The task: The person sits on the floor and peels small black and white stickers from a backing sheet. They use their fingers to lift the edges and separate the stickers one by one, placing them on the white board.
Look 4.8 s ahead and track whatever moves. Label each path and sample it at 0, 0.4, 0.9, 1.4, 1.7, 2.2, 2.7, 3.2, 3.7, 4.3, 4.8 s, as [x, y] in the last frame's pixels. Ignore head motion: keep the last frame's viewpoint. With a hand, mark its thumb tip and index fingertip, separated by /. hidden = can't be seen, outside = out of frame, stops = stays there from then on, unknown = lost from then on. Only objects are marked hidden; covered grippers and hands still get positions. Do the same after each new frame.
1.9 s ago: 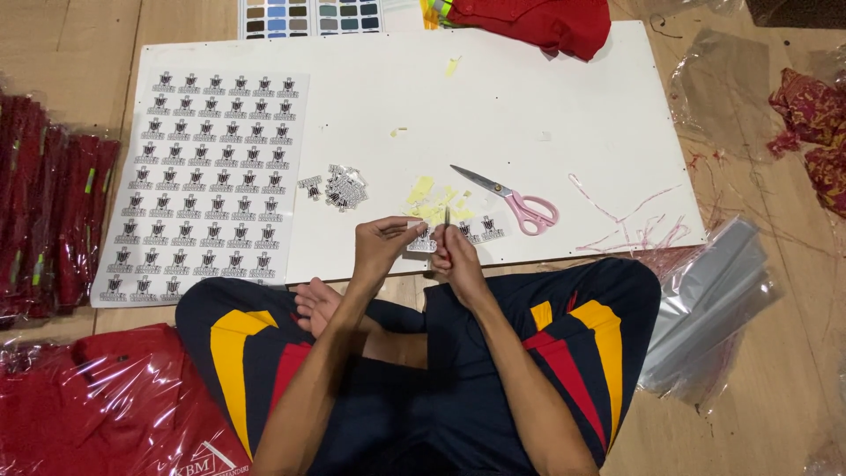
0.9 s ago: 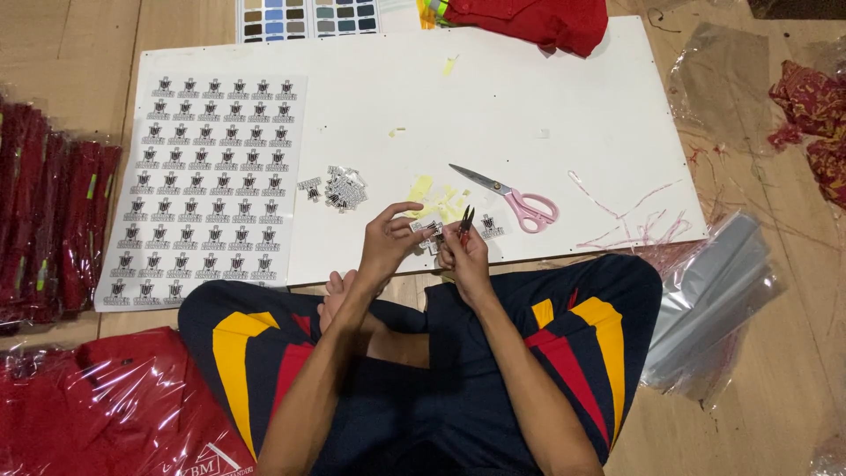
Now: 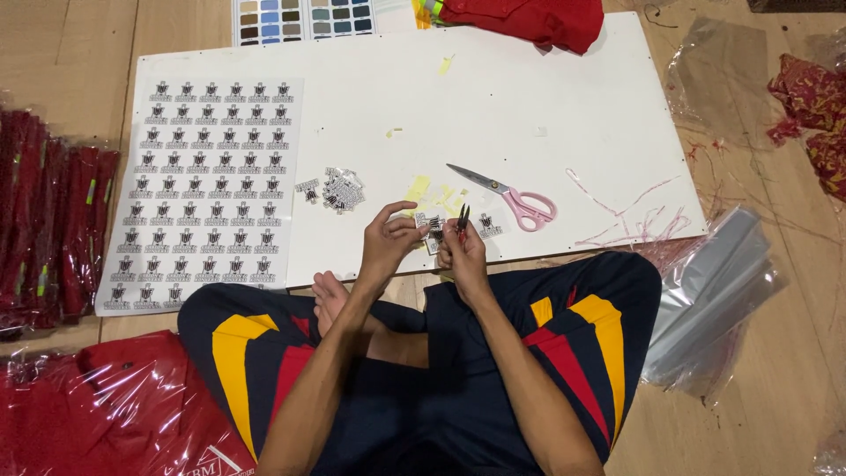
small black and white logo sticker: [430, 227] [423, 226] [410, 213] stops
small black thread snips: [463, 221] [456, 222] [426, 230] stops
right hand: [446, 226]/[445, 226] [441, 229]/[439, 228] [434, 235]/[419, 240] [434, 233]/[424, 247] stops

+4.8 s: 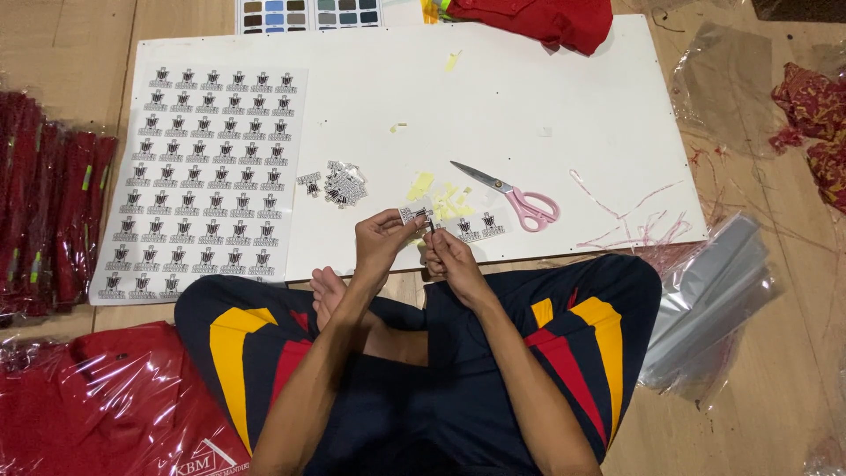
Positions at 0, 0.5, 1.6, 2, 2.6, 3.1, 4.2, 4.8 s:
left hand: [419, 224]/[412, 217] [419, 224]/[412, 217] [422, 223]/[413, 208] [417, 217]/[411, 208] [415, 217]/[408, 208] [417, 217]/[410, 208] [419, 215]/[413, 196] [412, 213]/[403, 200]

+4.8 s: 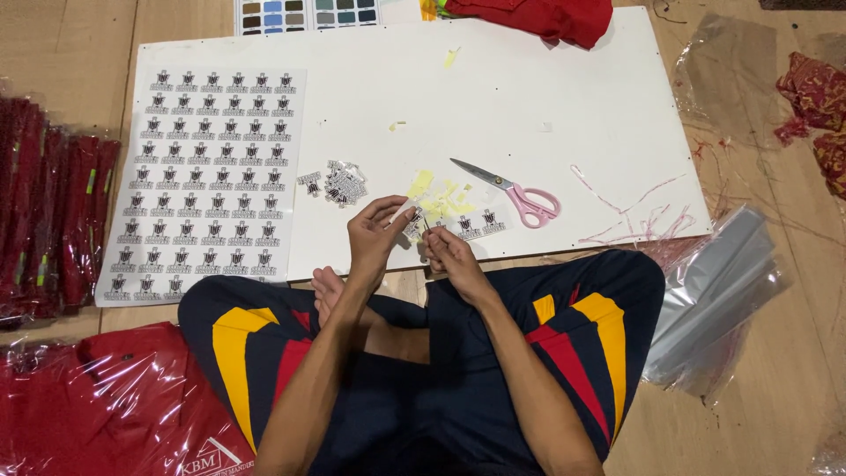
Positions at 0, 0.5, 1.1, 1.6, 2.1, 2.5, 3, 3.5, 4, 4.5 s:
small black and white logo sticker: [411, 222] [425, 232] [431, 234] stops
left hand: [411, 211]/[402, 198] [425, 219]/[418, 204] [430, 223]/[421, 211] stops

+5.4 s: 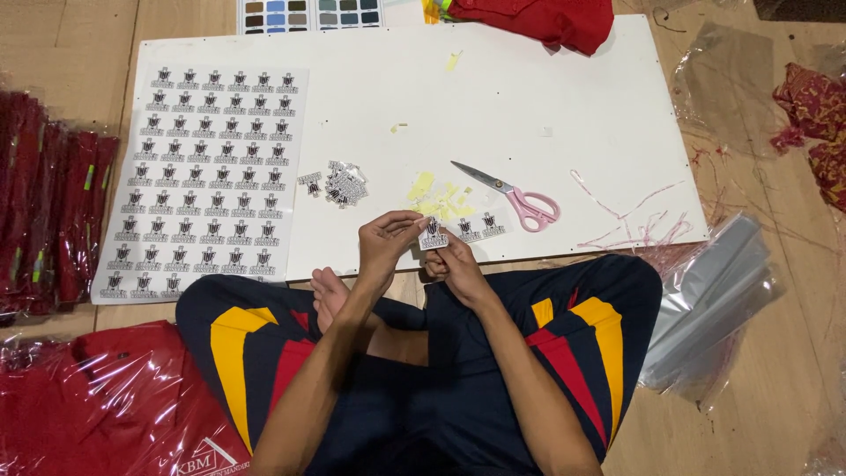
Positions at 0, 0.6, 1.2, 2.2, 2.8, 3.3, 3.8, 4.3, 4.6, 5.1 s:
small black and white logo sticker: [434, 235] [433, 237] [428, 237] [417, 235] [409, 228] [408, 218] stops
left hand: [430, 221]/[419, 213] [429, 226]/[417, 210] [428, 225]/[414, 205] [420, 221]/[404, 198] [416, 216]/[403, 192] [416, 219]/[398, 198] stops

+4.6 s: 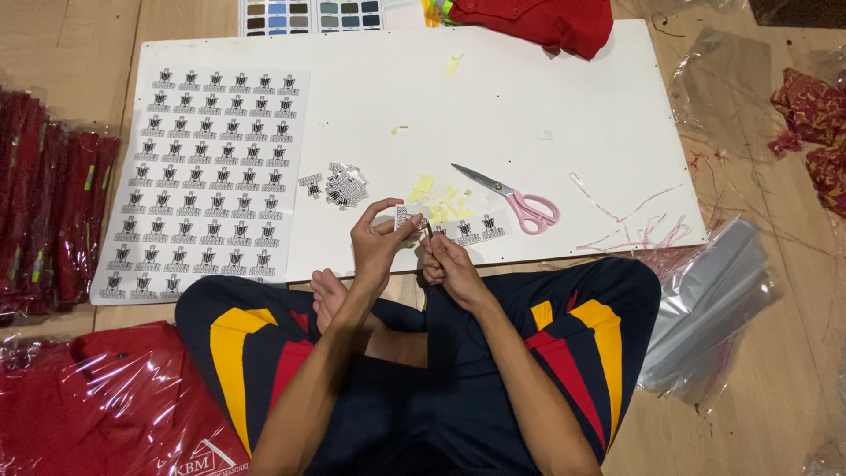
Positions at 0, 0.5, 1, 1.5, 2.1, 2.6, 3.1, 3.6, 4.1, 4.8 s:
small black and white logo sticker: [410, 219] [409, 220] [408, 219] [407, 220] [415, 227] [418, 232] [422, 235] [422, 235] [415, 227] [414, 216]
left hand: [418, 218]/[400, 203] [418, 219]/[399, 201] [420, 220]/[412, 210] [418, 221]/[409, 210] [427, 226]/[419, 215] [427, 228]/[421, 219] [428, 230]/[422, 221] [427, 231]/[421, 221] [427, 227]/[421, 218] [425, 225]/[416, 213]

